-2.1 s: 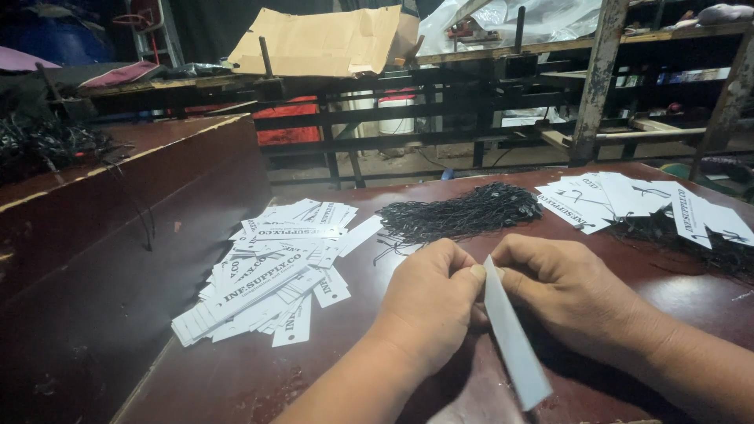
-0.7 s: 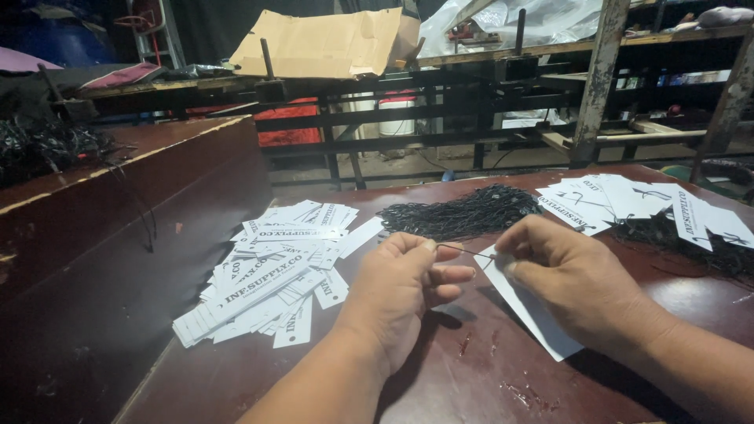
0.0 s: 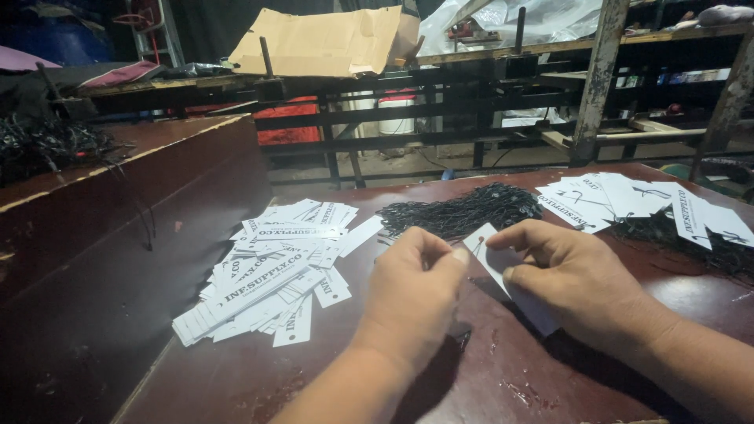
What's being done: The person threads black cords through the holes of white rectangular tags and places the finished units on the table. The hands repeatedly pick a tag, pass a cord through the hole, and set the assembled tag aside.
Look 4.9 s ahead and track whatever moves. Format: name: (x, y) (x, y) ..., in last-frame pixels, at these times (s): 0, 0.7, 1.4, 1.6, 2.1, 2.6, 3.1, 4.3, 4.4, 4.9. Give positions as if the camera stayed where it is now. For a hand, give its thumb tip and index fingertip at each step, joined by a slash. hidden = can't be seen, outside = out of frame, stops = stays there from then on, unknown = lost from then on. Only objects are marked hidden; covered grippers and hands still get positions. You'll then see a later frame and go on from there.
white rectangular tag: (509, 278) (513, 254) (518, 226) (523, 219) (525, 218) (546, 208) (562, 205) (475, 247) (466, 238) (523, 235)
thin black cord: (475, 250) (471, 238) (468, 226) (468, 224) (471, 221) (483, 213) (494, 212) (472, 296) (471, 300) (485, 278)
left hand: (461, 251)/(452, 267) (426, 274)/(423, 293) (417, 268)/(412, 286) (413, 265)/(407, 284) (423, 257)/(424, 281) (423, 257)/(423, 281) (421, 271)/(432, 287) (455, 264)/(453, 261) (446, 254)/(439, 251) (482, 279)/(437, 227)
right hand: (510, 278)/(484, 255) (512, 265)/(500, 248) (522, 258)/(512, 233) (531, 253)/(520, 223) (533, 254)/(519, 221) (541, 247)/(543, 200) (543, 241)/(563, 193) (498, 272)/(485, 265) (511, 252)/(519, 250) (512, 247)/(485, 267)

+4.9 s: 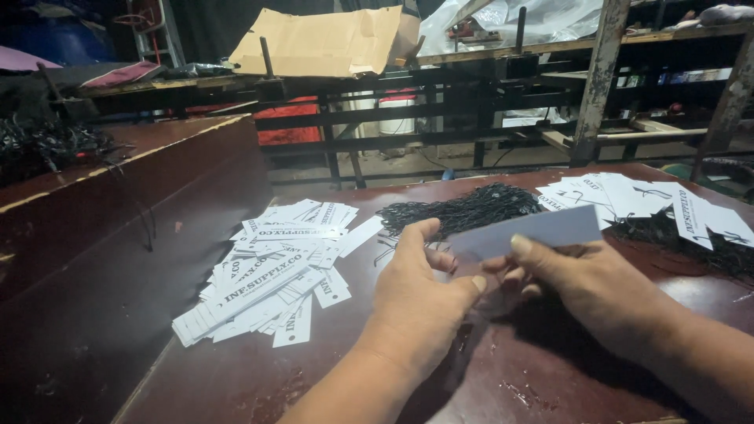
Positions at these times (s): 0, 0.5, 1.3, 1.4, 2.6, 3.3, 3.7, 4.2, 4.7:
white rectangular tag: (524, 234) (561, 206) (588, 200) (590, 199) hidden hidden hidden hidden hidden
thin black cord: (486, 277) (499, 258) (518, 264) (520, 262) hidden hidden hidden hidden hidden
left hand: (483, 278)/(437, 226) (485, 291)/(480, 296) (472, 290)/(483, 299) (473, 286)/(481, 295) (447, 271)/(457, 283) (451, 276)/(457, 289) stops
right hand: (513, 246)/(486, 266) (548, 205)/(522, 234) (560, 219)/(576, 225) (558, 221)/(578, 223) (647, 197)/(647, 180) (537, 255)/(529, 252) (534, 252)/(531, 240) (513, 236)/(534, 201) (522, 236)/(537, 237)

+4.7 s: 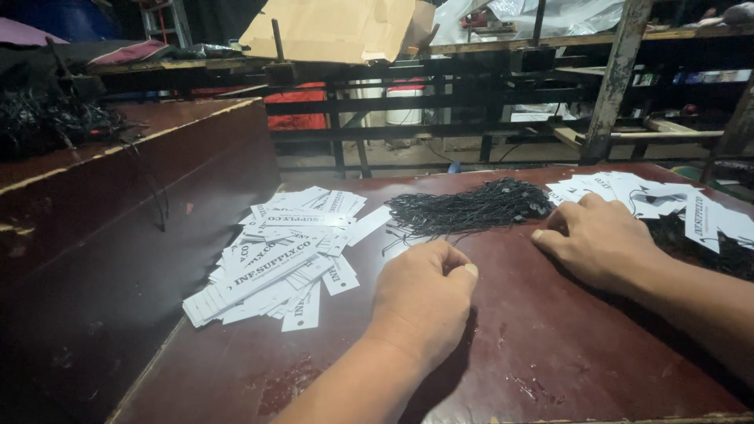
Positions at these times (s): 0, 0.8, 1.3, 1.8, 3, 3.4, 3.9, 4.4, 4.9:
thin black cord: hidden (513, 228) (508, 233) (542, 253) (533, 266) (512, 263) (512, 263) (499, 257) (504, 257)
left hand: (462, 270)/(471, 283) (461, 270)/(471, 285) (462, 271)/(471, 283) (463, 271)/(471, 282) (524, 299)/(470, 273) (507, 288)/(449, 267) (496, 284)/(439, 270) (451, 284)/(422, 291) (447, 282)/(423, 286)
right hand: (533, 231)/(547, 234) (533, 230)/(551, 225) (556, 231)/(565, 250) (570, 249)/(582, 260) (593, 254)/(590, 263) (556, 271)/(551, 271) (565, 276)/(563, 268) (564, 245)/(569, 252) (574, 242)/(586, 251)

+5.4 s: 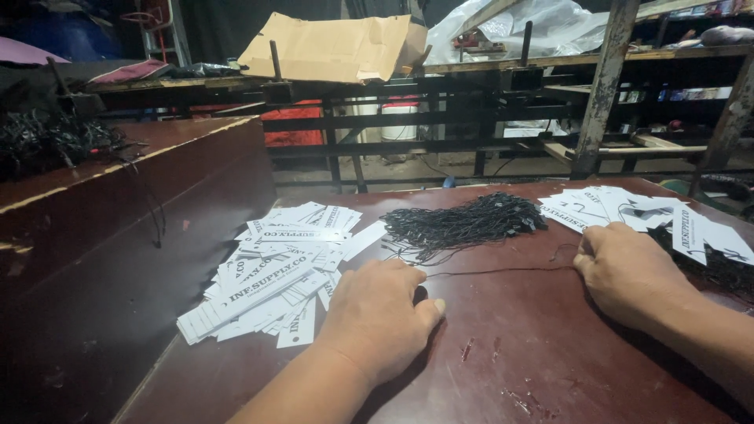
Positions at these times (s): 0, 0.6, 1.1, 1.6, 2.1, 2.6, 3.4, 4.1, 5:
thin black cord: (501, 270) (456, 274) (552, 258) (549, 260) (562, 260) (571, 247) (571, 252) (570, 252) (587, 259)
white rectangular tag: hidden hidden hidden hidden hidden hidden (288, 238) (295, 235) (405, 236)
left hand: (438, 300)/(414, 310) (441, 298)/(422, 299) (449, 306)/(443, 290) (443, 314)/(428, 317) (375, 253)/(370, 250) (266, 274)/(262, 273) (274, 258)/(280, 262) (288, 256)/(284, 268) (383, 229)/(382, 242)
right hand: (576, 254)/(582, 265) (470, 291)/(466, 274) (440, 287)/(445, 288) (443, 299)/(447, 288) (472, 263)/(476, 276) (472, 293)/(464, 274) (474, 278)/(461, 271) (473, 273)/(458, 267) (496, 243)/(494, 259)

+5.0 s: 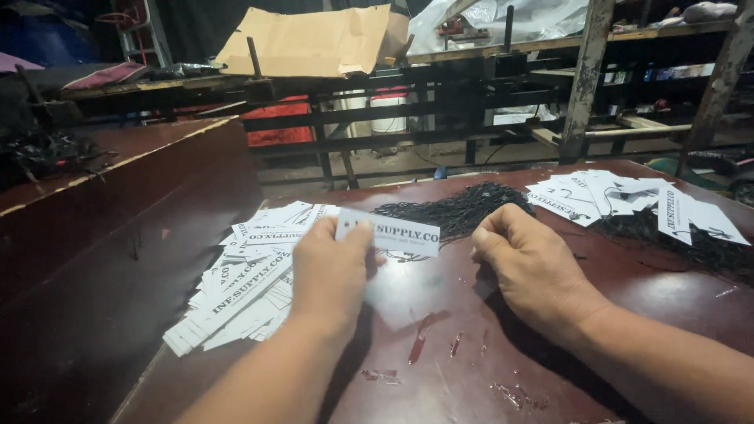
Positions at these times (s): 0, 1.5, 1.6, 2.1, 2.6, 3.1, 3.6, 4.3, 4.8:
thin black cord: (571, 247) (567, 243) (566, 242) (460, 238) (567, 241) (455, 240) (452, 241) (460, 240) hidden
white rectangular tag: (388, 233) (401, 243) (403, 245) (398, 241) (405, 248) (416, 269) (400, 257) (367, 266) (437, 288)
left hand: (364, 227)/(364, 241) (383, 246)/(371, 242) (381, 254)/(379, 228) (375, 249)/(372, 235) (379, 237)/(354, 231) (381, 242)/(375, 253) (379, 255)/(365, 232) (368, 225)/(369, 236) (437, 281)/(453, 248)
right hand: (480, 235)/(479, 252) (468, 246)/(473, 260) (465, 242)/(475, 260) (470, 248)/(469, 254) (467, 251)/(469, 253) (477, 258)/(464, 257) (470, 256)/(465, 252) (469, 237)/(475, 255) (475, 247)/(470, 258)

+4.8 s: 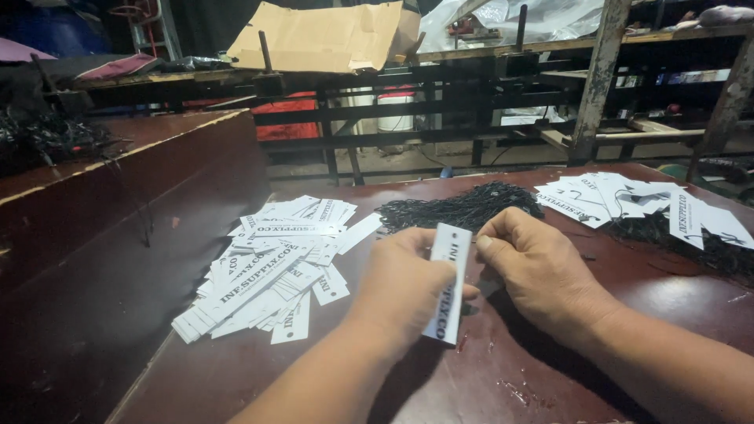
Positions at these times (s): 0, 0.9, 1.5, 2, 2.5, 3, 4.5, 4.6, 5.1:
thin black cord: hidden hidden hidden hidden (471, 280) (462, 239) hidden hidden (443, 293)
white rectangular tag: (447, 283) (469, 288) (512, 271) (495, 237) (497, 246) (501, 243) (461, 255) (458, 256) (448, 264)
left hand: (447, 275)/(464, 243) (463, 241)/(468, 263) (454, 247)/(455, 264) (432, 245)/(439, 260) (431, 247)/(440, 257) (452, 261)/(453, 275) (416, 246)/(419, 256) (413, 248)/(417, 256) (418, 245)/(424, 255)
right hand: (485, 244)/(480, 255) (481, 247)/(477, 258) (470, 280)/(469, 266) (482, 227)/(469, 261) (472, 243)/(455, 235) (480, 232)/(469, 232) (482, 277)/(468, 255) (474, 276)/(464, 257) (466, 285)/(447, 257)

